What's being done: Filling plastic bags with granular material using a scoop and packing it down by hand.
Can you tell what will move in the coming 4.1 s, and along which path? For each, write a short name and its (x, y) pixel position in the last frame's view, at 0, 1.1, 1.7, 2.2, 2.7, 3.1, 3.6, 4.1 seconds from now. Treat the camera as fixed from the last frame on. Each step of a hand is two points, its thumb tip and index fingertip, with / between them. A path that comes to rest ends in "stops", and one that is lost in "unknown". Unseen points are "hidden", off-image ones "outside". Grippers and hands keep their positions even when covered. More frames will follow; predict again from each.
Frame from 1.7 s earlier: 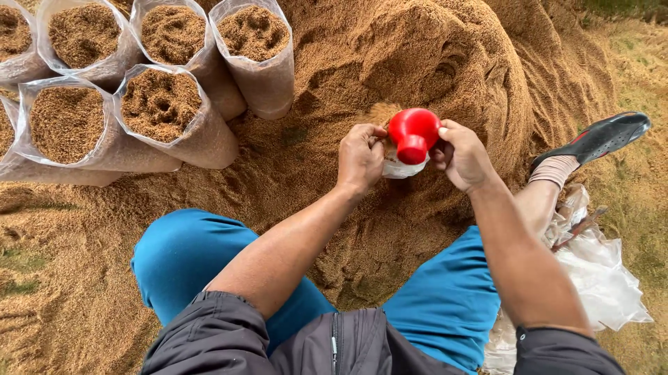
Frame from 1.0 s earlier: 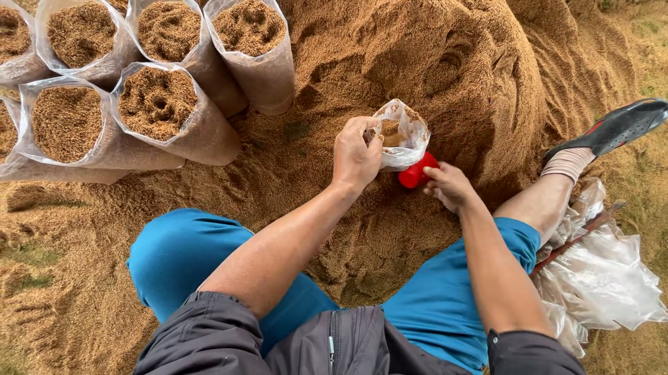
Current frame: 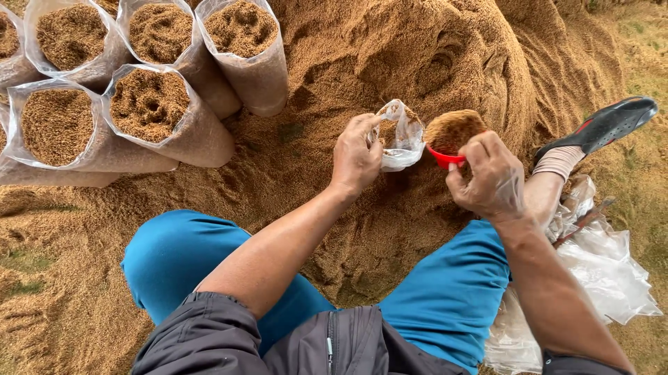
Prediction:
red plastic scoop: (451, 149) (415, 120) (418, 168) (412, 174) (404, 182) (404, 182) (404, 182) hidden
clear plastic bag, partly filled: (398, 136) (391, 144) (395, 142) (392, 145) (391, 152) stops
left hand: (371, 142)/(378, 118) (366, 140)/(375, 120) (369, 142)/(377, 124) (368, 143)/(376, 128) (365, 148)/(379, 132) (363, 145)/(378, 127) (360, 149)/(377, 133) (361, 147)/(376, 133)
right hand: (456, 163)/(462, 160) (444, 128)/(428, 121) (419, 181)/(422, 177) (398, 159)/(402, 157) (392, 134)/(374, 137) (373, 134)/(371, 142) (374, 134)/(371, 142) (369, 141)/(366, 149)

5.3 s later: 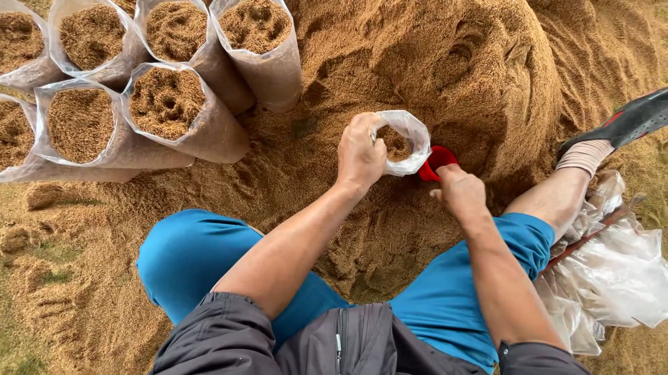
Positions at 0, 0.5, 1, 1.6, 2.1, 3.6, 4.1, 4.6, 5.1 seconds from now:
red plastic scoop: (437, 164) (440, 212) (439, 197) (439, 168) (458, 159) (431, 187) (426, 220) stops
right hand: (438, 194)/(442, 175) (451, 223)/(451, 210) (447, 203)/(444, 189) (449, 176)/(447, 177) (463, 175)/(465, 169) (442, 187)/(443, 187) (401, 144)/(388, 144) (394, 156)/(397, 155) (376, 147)/(376, 149)

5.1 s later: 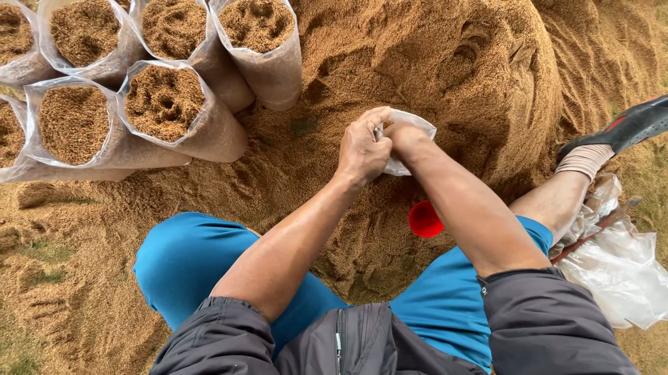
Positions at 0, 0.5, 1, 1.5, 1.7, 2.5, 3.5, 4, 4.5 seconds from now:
red plastic scoop: (426, 219) (426, 219) (426, 219) (426, 219) (426, 219) (420, 212) (422, 170) (453, 149) (431, 154)
left hand: (374, 147)/(391, 115) (372, 145)/(384, 115) (372, 141)/(385, 115) (375, 133)/(390, 125) (374, 133)/(385, 123) (372, 142)/(377, 117) (369, 137)/(379, 112) (374, 138)/(381, 110) (375, 142)/(384, 111)
right hand: (375, 148)/(374, 150) (375, 144)/(371, 148) (376, 137)/(370, 141) (383, 133)/(376, 135) (406, 131)/(392, 136) (431, 219)/(427, 220) (424, 174)/(428, 175) (451, 167)/(453, 170) (436, 164)/(442, 159)

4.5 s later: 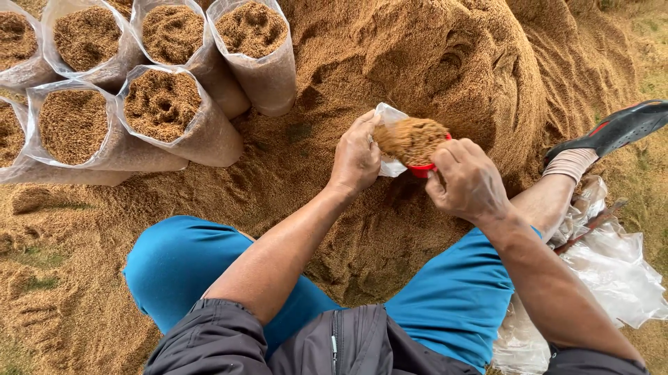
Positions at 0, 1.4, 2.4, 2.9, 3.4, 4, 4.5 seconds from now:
red plastic scoop: (425, 156) (414, 188) (408, 195) stops
left hand: (370, 144)/(379, 115) (365, 143)/(372, 117) (361, 143)/(379, 117) (360, 152)/(377, 118) (362, 150)/(383, 121) (368, 147)/(391, 127) (365, 145)/(389, 126)
right hand: (430, 166)/(435, 161) (429, 185)/(431, 188) (372, 145)/(370, 155) (374, 141)/(369, 151) (376, 142)/(370, 154) (377, 138)/(372, 150) (375, 160)/(377, 160)

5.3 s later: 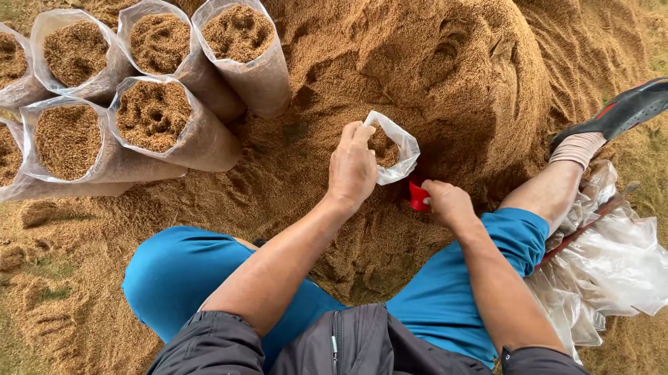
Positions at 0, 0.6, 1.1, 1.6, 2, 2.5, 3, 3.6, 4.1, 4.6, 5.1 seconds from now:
red plastic scoop: (420, 195) (427, 174) (449, 157) (421, 160) (399, 162) (395, 133) (439, 165) (413, 191) stops
left hand: (369, 154)/(374, 133) (370, 145)/(376, 128) (372, 145)/(377, 122) (371, 146)/(379, 122) (373, 147)/(388, 123) (357, 139)/(371, 130) (365, 145)/(372, 129) (363, 155)/(378, 127) (360, 152)/(375, 120) (356, 150)/(375, 119) (357, 143)/(377, 115)
right hand: (427, 202)/(426, 197) (436, 174)/(433, 174) (452, 174)/(448, 176) (437, 172)/(431, 168) (415, 144)/(396, 143) (426, 125)/(411, 123) (460, 170)/(457, 173) (384, 145)/(372, 148) (378, 150)/(366, 125) (369, 137)/(372, 143) (376, 138)/(366, 121)

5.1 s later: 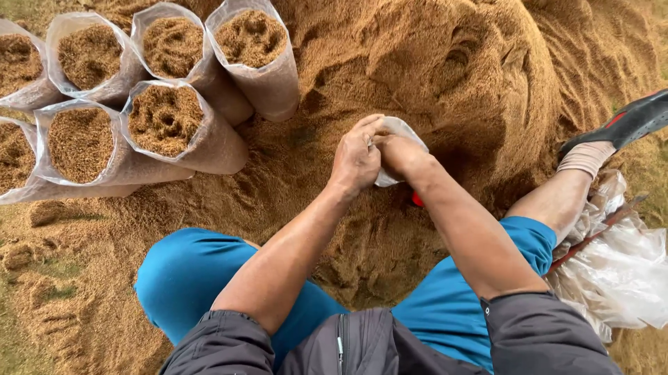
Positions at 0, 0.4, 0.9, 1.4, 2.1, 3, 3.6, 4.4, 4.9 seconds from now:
red plastic scoop: (416, 198) (416, 198) (416, 198) (416, 198) (416, 198) (416, 198) (428, 189) (432, 174) (430, 167)
left hand: (367, 148)/(388, 120) (370, 146)/(393, 124) (387, 147)/(375, 152) (383, 136)/(377, 143) (378, 127)/(382, 138) (381, 133)/(384, 134) (400, 183)/(398, 175) (385, 161)/(378, 143) (372, 157)/(378, 129)
right hand: (384, 143)/(375, 126) (388, 145)/(371, 133) (394, 150)/(392, 148) (390, 145)/(390, 150) (391, 148)/(393, 155) (391, 157)/(389, 155) (428, 217)/(430, 195) (437, 176)/(434, 163) (441, 168)/(435, 169)

